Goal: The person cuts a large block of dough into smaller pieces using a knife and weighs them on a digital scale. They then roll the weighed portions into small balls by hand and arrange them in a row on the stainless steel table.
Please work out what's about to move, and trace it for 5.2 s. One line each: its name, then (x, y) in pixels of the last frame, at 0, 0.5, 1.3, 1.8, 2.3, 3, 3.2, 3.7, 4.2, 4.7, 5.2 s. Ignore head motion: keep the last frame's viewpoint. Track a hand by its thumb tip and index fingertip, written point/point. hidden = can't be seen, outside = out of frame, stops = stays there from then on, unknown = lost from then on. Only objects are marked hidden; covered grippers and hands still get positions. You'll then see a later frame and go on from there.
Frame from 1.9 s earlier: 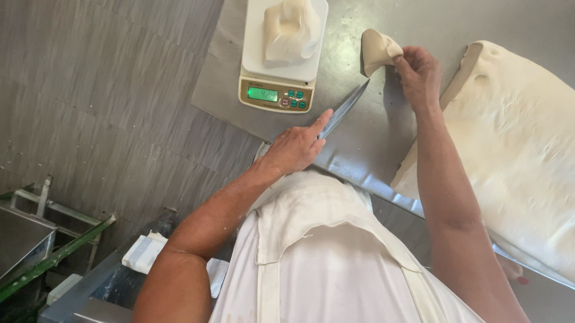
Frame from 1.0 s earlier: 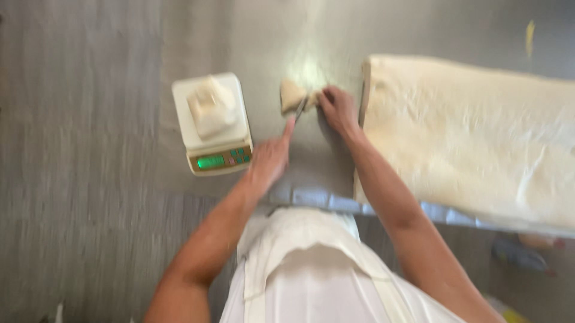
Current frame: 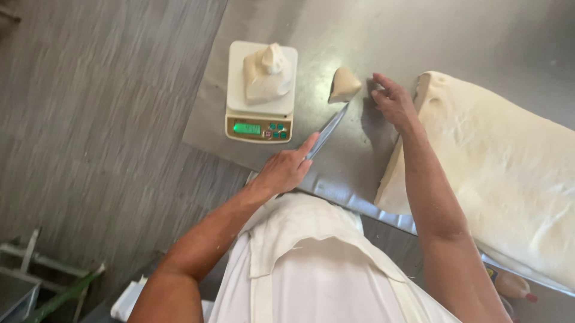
white-handled knife: (318, 144) (325, 108) (325, 139) (315, 129) (323, 112) (314, 148) (311, 148) (329, 129) (415, 188) (481, 249) (542, 270)
squarish dough portion: (267, 76) (267, 76) (267, 76) (267, 76) (267, 76) (285, 34) outside hidden hidden hidden hidden
small dough offcut: (344, 85) (339, 81) (357, 81) (357, 81) (348, 73) (383, 56) (383, 56) (417, 102) (550, 272) outside outside
left hand: (308, 164)/(312, 131) (316, 130)/(320, 95) (308, 163)/(315, 132) (305, 154)/(307, 122) (320, 126)/(322, 91) (307, 162)/(315, 133) (304, 160)/(312, 130) (325, 144)/(332, 113) (410, 199)/(425, 170) (479, 259)/(494, 234) (539, 279)/(553, 254)
right hand: (375, 91)/(375, 76) (351, 88)/(352, 87) (350, 69)/(356, 62) (370, 76)/(373, 65) (355, 87)/(354, 83) (280, 53)/(282, 18) outside (376, 116)/(380, 98) (492, 247)/(496, 229) outside (532, 275)/(562, 270)

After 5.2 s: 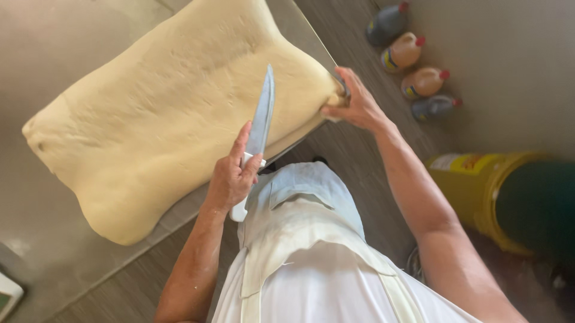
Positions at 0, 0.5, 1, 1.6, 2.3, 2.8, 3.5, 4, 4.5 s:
white-handled knife: (256, 145) (320, 96) (316, 116) (250, 252) outside outside outside outside outside
small dough offcut: (335, 104) (358, 86) (365, 100) hidden hidden hidden hidden hidden hidden
folded dough chunk: hidden (345, 65) (356, 80) (225, 195) outside outside stops
left hand: (260, 156)/(247, 121) (324, 125)/(315, 92) (316, 158)/(310, 125) (261, 265)/(236, 253) outside outside outside (0, 285)/outside outside
right hand: (324, 104)/(342, 60) (331, 75)/(328, 54) (347, 94)/(346, 72) (252, 133)/(226, 116) (3, 301)/outside outside (10, 249)/(5, 239) outside/(3, 254) (16, 188)/(5, 190)

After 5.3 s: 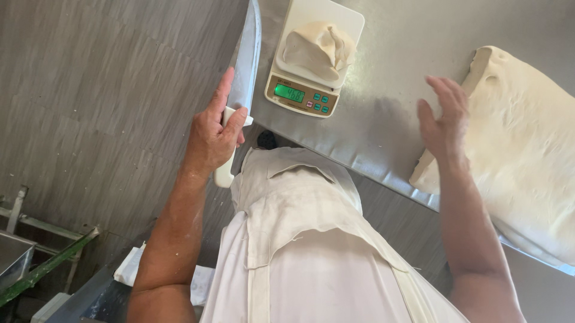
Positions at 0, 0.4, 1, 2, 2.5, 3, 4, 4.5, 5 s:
white-handled knife: (240, 97) (305, 80) (292, 156) (243, 122) (247, 115) (279, 107) (343, 77) outside outside
folded dough chunk: (318, 50) (318, 50) (318, 50) (308, 42) outside hidden hidden hidden hidden
tiny dough scrap: (457, 93) (452, 108) (452, 108) (452, 108) (452, 108) (452, 108) (452, 108) hidden hidden
left hand: (245, 113)/(230, 70) (301, 100)/(299, 56) (281, 165)/(286, 129) (245, 135)/(237, 96) (251, 126)/(239, 86) (280, 125)/(271, 87) (347, 95)/(358, 60) (335, 122)/(344, 86) (348, 153)/(354, 127)
right hand: (423, 103)/(431, 82) (339, 62)/(344, 48) (400, 45)/(404, 38) (304, 72)/(320, 24) outside (459, 17)/outside (378, 184)/(377, 164) (385, 120)/(387, 116) (397, 174)/(396, 168)

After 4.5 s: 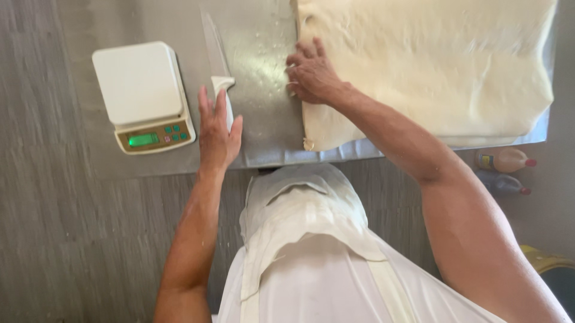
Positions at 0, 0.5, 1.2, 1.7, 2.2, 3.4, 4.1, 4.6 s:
left hand: (240, 119)/(221, 89) (271, 135)/(259, 112) outside unknown
right hand: (288, 89)/(291, 85) (314, 126)/(318, 122) (532, 57)/(526, 57) (523, 98)/(512, 109) (529, 89)/(513, 99) (452, 229)/(441, 223) (444, 262)/(438, 261) (412, 271)/(403, 270)

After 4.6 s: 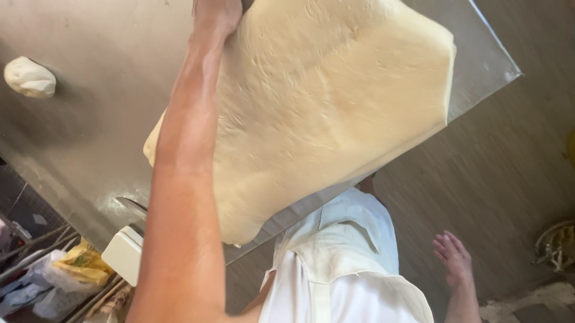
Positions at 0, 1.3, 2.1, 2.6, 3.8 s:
right hand: (446, 235)/(445, 229) (432, 164)/(431, 155) (465, 214)/(464, 203) (451, 173)/(447, 165) (205, 297)/(202, 288)

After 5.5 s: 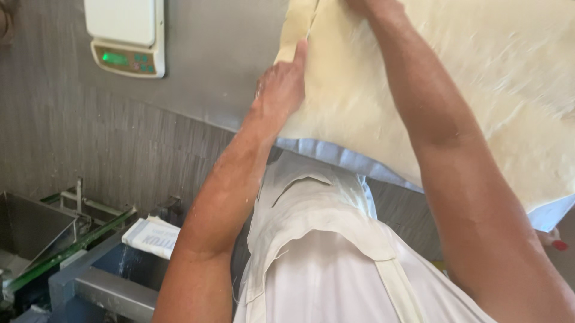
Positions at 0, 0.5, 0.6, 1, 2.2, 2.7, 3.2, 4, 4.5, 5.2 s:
white-handled knife: (307, 38) (216, 167) (177, 117) (366, 23) stops
white digital scale: (126, 31) (126, 31) (126, 31) (126, 31) (106, 5) outside stops
long dough strip: (295, 31) (295, 31) (295, 31) (295, 31) (295, 31) (324, 72) (242, 98) (292, 24) (311, 57) (333, 74)
left hand: (291, 76)/(298, 38) (226, 173)/(227, 140) (208, 132)/(200, 93) (296, 2)/outside outside (243, 45)/outside (158, 82)/(174, 85) (188, 62)/(205, 45) (244, 46)/(239, 7) (154, 6)/outside

